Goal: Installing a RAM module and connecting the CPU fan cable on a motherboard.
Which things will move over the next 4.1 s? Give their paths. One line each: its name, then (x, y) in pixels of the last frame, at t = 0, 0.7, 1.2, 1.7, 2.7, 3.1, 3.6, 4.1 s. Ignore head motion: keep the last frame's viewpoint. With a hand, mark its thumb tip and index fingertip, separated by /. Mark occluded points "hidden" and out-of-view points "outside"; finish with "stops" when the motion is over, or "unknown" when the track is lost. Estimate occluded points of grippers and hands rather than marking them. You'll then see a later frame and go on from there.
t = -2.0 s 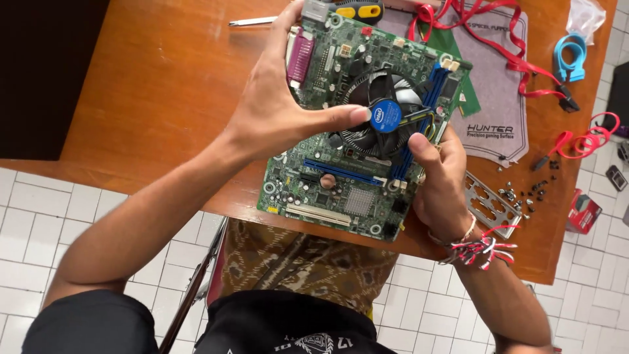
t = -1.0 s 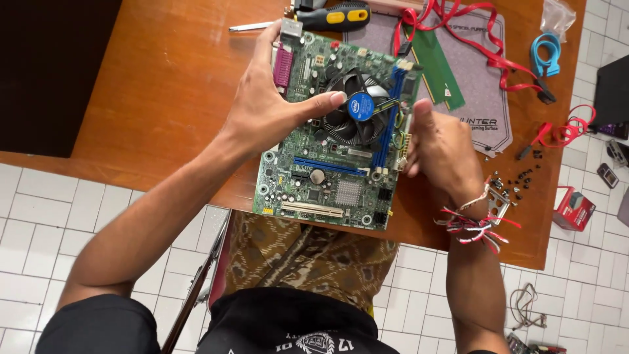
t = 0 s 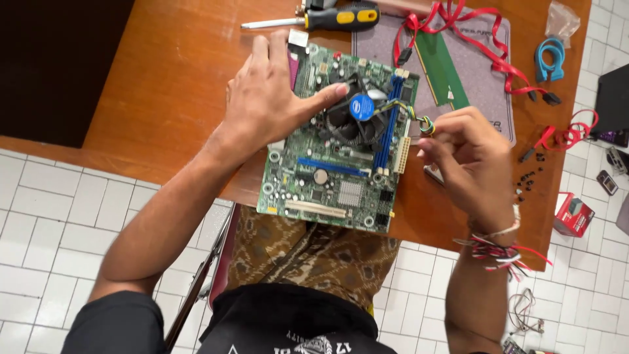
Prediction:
green motherboard with CPU fan: (339, 136) (331, 140) (328, 146) stops
CPU fan cable with white connector: (425, 125) (422, 93) (408, 76) (392, 74) (383, 84) (380, 86) (378, 83) (379, 81)
left hand: (344, 87)/(288, 39) (318, 89)/(277, 64) (390, 98)/(392, 55) (385, 116)/(377, 103) (384, 108)/(370, 94) (383, 109)/(377, 88) (379, 101)/(388, 91) (377, 111)/(376, 93)
right hand: (420, 139)/(432, 143) (437, 123)/(434, 107) (412, 95)/(449, 72) (398, 101)/(418, 87) (387, 113)/(424, 65) (385, 117)/(432, 62) (383, 119)/(427, 62) (382, 121)/(420, 78)

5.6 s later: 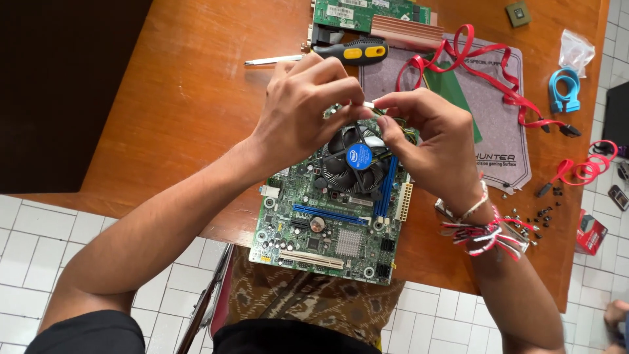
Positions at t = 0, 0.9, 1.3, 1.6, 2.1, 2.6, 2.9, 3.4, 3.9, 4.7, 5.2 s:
CPU fan cable with white connector: (377, 111) (366, 110) (363, 109) (358, 108) (356, 108) (354, 109) (356, 114) (370, 111) (376, 110) (372, 112) (379, 116)
left hand: (375, 114)/(356, 103) (352, 140)/(351, 107) (333, 192)/(355, 123) (332, 198)/(352, 120) (331, 199)/(353, 120) (331, 200)/(352, 118) (331, 200)/(355, 118) stops
right hand: (375, 118)/(377, 107) (378, 99)/(377, 102) (373, 103)/(375, 104) (374, 100)/(375, 104) (369, 101)/(374, 109) (368, 100)/(366, 108) (372, 99)/(364, 109) (372, 98)/(364, 104) (370, 103)/(366, 106) (365, 107)/(362, 102) (359, 111)/(367, 101)

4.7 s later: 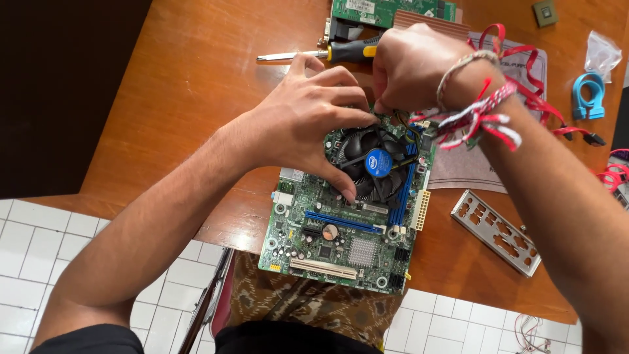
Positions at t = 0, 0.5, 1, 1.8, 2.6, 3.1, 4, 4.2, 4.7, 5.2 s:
green RAM stick with white sticker: (475, 104) (475, 104) (475, 104) (487, 126) (448, 130) (463, 151) (541, 128) (511, 145) (458, 135) (475, 122)
left hand: (349, 210)/(371, 127) (349, 207)/(376, 128) (364, 196)/(387, 119) (367, 120)/(359, 94) (373, 109)/(405, 84) (386, 126)/(385, 121) (385, 140)/(371, 130) (383, 137)/(370, 126) (379, 129)/(365, 118) (375, 125)/(361, 113)
right hand: (384, 111)/(381, 106) (378, 115)/(386, 104) (478, 111)/(492, 109) (490, 138)/(501, 111) (465, 164)/(453, 145) (489, 185)/(460, 142) (537, 131)/(535, 124) (501, 146)/(501, 134) (450, 145)/(451, 135) (463, 127)/(458, 117)

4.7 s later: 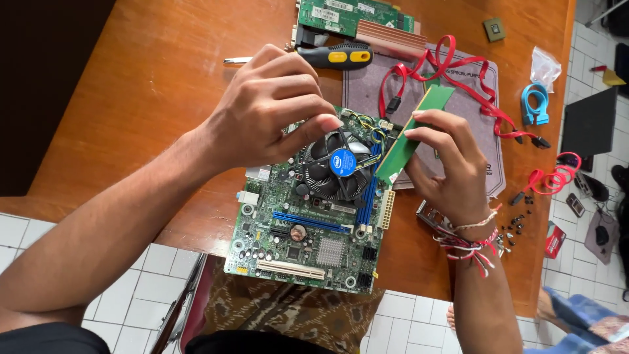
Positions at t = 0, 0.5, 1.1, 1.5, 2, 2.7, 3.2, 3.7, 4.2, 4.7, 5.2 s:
green RAM stick with white sticker: (414, 134) (428, 121) (417, 147) (414, 146) (424, 154) (443, 141) (466, 142) (430, 180) (404, 185) (388, 205) (434, 183)
right hand: (411, 146)/(410, 136) (422, 129)/(417, 120) (420, 153)/(389, 125) (406, 153)/(389, 121) (425, 148)/(401, 126) (423, 137)/(439, 120) (447, 145)/(469, 128) (378, 211)/(417, 187) (364, 229)/(399, 190) (357, 247)/(393, 208) (407, 209)/(420, 192)

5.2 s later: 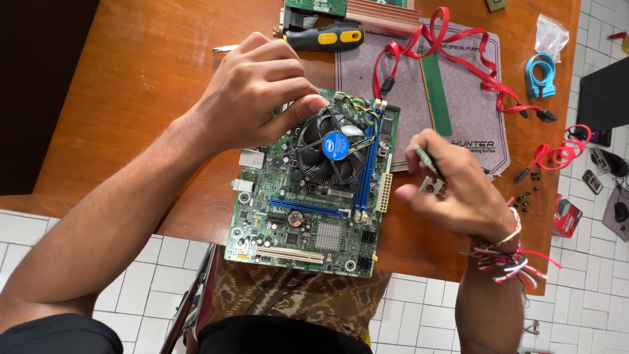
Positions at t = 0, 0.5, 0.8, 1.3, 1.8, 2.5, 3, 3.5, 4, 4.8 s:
green RAM stick with white sticker: (427, 161) (486, 122) (490, 116) (409, 108) (387, 117) (384, 112) (395, 124) (393, 141) (399, 149) (403, 156)
left hand: (323, 104)/(304, 100) (322, 102)/(301, 99) (323, 100)/(300, 98) (335, 120)/(346, 66) (337, 109)/(332, 94) (333, 108)/(336, 71) (338, 119)/(332, 108) (341, 127)/(324, 125) (345, 131)/(333, 130) (350, 132)/(338, 133)
right hand: (400, 189)/(415, 171) (518, 107)/(471, 113) (546, 103)/(482, 90) (428, 139)/(422, 97) (424, 134)/(412, 120) (420, 137)/(417, 129) (412, 140)/(416, 125) (399, 148)/(397, 136) (401, 150)/(402, 143) (395, 155)/(394, 147)

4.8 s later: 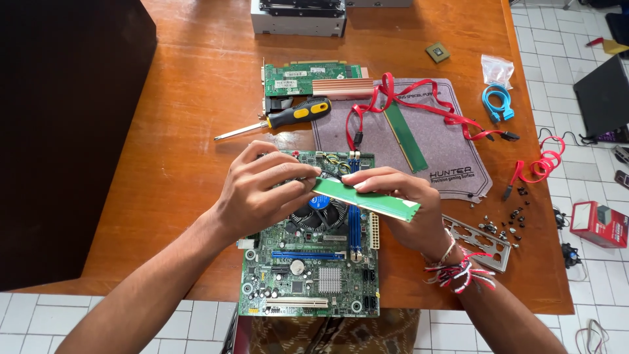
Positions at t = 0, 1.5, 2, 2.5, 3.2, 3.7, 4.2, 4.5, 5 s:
green RAM stick with white sticker: (366, 199) (371, 178) (367, 187) (361, 199) (358, 203) (357, 204) (365, 196) (391, 174) (379, 182)
left hand: (318, 187)/(310, 189) (299, 169)/(299, 160) (316, 244)/(330, 167) (315, 243)/(331, 161) stops
right hand: (359, 199)/(357, 192) (376, 186)/(371, 178) (375, 197)/(366, 189) (369, 208)/(360, 200) (366, 213)/(355, 205) (364, 214)/(354, 206) (375, 207)/(365, 196) (393, 196)/(399, 173) (383, 204)/(391, 186)

